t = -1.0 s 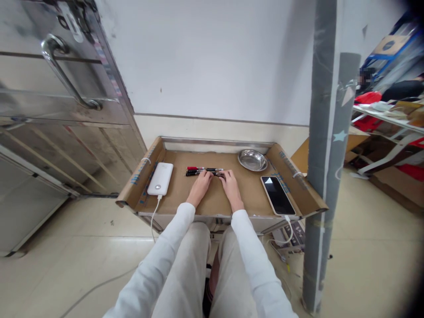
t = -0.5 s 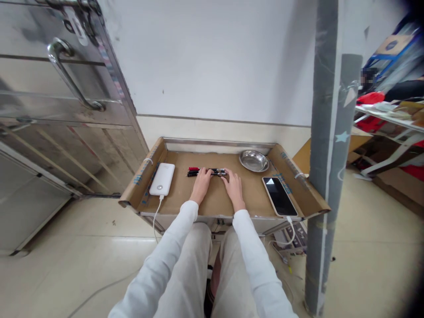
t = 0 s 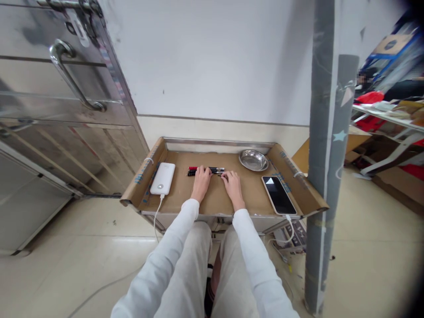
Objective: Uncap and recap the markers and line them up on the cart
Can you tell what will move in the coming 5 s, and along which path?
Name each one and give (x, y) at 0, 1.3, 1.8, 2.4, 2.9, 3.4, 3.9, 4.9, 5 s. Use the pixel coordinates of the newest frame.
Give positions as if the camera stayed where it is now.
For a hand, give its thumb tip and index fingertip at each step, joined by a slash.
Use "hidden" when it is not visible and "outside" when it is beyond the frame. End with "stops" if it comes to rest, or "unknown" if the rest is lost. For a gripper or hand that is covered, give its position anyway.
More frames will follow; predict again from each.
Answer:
black marker: (195, 174) (212, 175) (212, 174) (212, 174) (212, 173) (213, 175) stops
left hand: (211, 174)/(210, 174) (215, 178)/(214, 173) (208, 174)/(209, 169) (204, 172)/(205, 169) (206, 173)/(208, 170) (209, 177)/(213, 175) (216, 185)/(217, 184) (211, 178)/(211, 178) (212, 177)/(211, 177)

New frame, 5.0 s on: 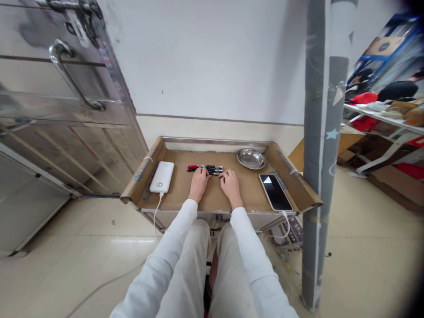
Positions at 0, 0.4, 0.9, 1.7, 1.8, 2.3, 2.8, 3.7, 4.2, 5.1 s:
red marker: (195, 166) (195, 166) (195, 166) (195, 166) (195, 166) (195, 166) (195, 166) (197, 166) (212, 174) (212, 173)
black marker: (193, 170) (195, 170) (201, 172) (210, 174) (210, 175) (213, 177) (214, 178) stops
left hand: (210, 175)/(209, 175) (197, 173)/(199, 168) (203, 172)/(202, 172) (209, 173)/(208, 168) (207, 171)/(206, 168) (210, 177)/(211, 177) (213, 180)/(215, 178) (198, 173)/(198, 164) (213, 176)/(214, 172) (210, 174)/(211, 166)
right hand: (224, 178)/(219, 178) (222, 180)/(215, 177) (222, 178)/(218, 169) (218, 179)/(215, 178) (219, 178)/(216, 177) (218, 179)/(214, 174) (218, 179)/(217, 178) (223, 179)/(219, 179) (222, 177)/(220, 167) (217, 180)/(213, 178)

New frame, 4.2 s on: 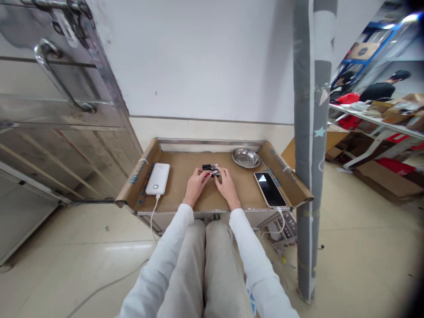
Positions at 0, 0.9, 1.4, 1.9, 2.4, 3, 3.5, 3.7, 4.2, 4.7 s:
left hand: (208, 176)/(210, 172) (206, 174)/(207, 166) (203, 173)/(203, 169) (200, 172)/(199, 169) (205, 174)/(204, 172) (208, 180)/(210, 180) (209, 182)/(208, 183) (208, 179)/(207, 179) (203, 175)/(203, 177) (194, 177)/(195, 172)
right hand: (217, 177)/(215, 167) (213, 180)/(209, 178) (213, 179)/(211, 179) (216, 178)/(213, 177) (211, 183)/(208, 183) (214, 181)/(211, 178) (216, 180)/(212, 179) (216, 179)/(213, 179) (218, 177)/(216, 178) (225, 177)/(223, 176)

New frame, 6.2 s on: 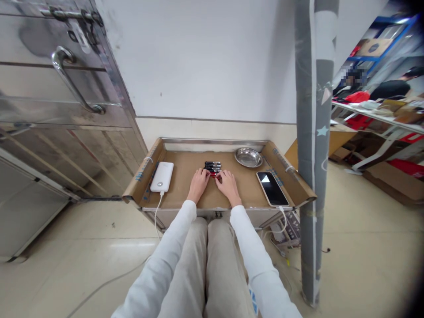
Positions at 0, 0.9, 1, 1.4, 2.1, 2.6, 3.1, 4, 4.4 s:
red marker: (213, 175) (213, 175) (213, 175) (212, 175) (198, 171) (191, 170) stops
left hand: (209, 175)/(209, 175) (212, 177)/(214, 173) (214, 178)/(215, 173) (214, 177)/(213, 176) (206, 170)/(205, 169) (199, 171)/(200, 170) (209, 175)/(209, 175) (211, 177)/(213, 176) (212, 177)/(214, 176)
right hand: (217, 177)/(217, 177) (218, 177)/(213, 175) (220, 175)/(216, 173) (223, 173)/(220, 172) (218, 178)/(214, 164) (221, 176)/(218, 175) (219, 176)/(219, 176) (221, 175)/(220, 175) (218, 176)/(215, 176)

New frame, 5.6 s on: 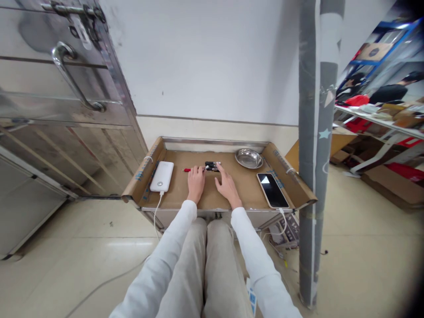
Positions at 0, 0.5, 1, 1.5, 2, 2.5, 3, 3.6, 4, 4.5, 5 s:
black marker: (212, 169) (212, 169) (213, 170) (213, 170) (213, 170) (214, 173) (201, 172) (193, 174) stops
left hand: (205, 171)/(204, 169) (197, 174)/(200, 172) (211, 173)/(212, 173) (212, 174)/(212, 174) (213, 173)/(216, 169) (215, 176)/(213, 176) (207, 172)/(205, 171) (201, 175)/(202, 171) (210, 172)/(212, 172) (213, 172)/(215, 173) (215, 172)/(219, 165)
right hand: (218, 178)/(217, 164) (222, 175)/(219, 171) (220, 174)/(220, 172) (220, 174)/(219, 175) (220, 174)/(218, 174) (224, 174)/(222, 173) (218, 177)/(216, 164) (218, 171)/(214, 167) (220, 172)/(219, 171) (219, 172)/(218, 173) (222, 172)/(221, 171)

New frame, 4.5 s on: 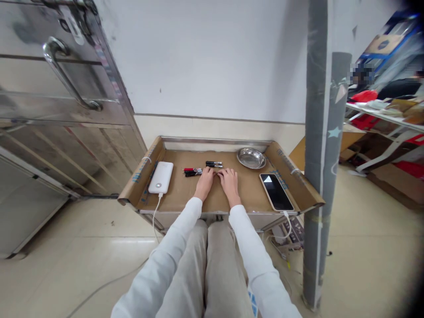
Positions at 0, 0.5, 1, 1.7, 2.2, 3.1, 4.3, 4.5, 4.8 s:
black marker: (214, 162) (214, 162) (214, 162) (214, 162) (214, 162) (214, 162) (216, 175) (216, 175) (206, 175)
black marker: (214, 165) (214, 166) (215, 173) (194, 176) (190, 180) stops
left hand: (214, 173)/(215, 174) (216, 173)/(220, 166) (216, 176)/(213, 176) (201, 176)/(199, 174) (206, 177)/(208, 172) (214, 174)/(218, 171) (219, 177)/(218, 173) (218, 176)/(220, 173) (212, 177)/(211, 174)
right hand: (220, 173)/(219, 174) (223, 173)/(222, 172) (224, 174)/(221, 172) (216, 173)/(213, 167) (220, 170)/(217, 165) (220, 172)/(218, 172) (223, 177)/(223, 176) (223, 178)/(219, 172) (222, 183)/(220, 166)

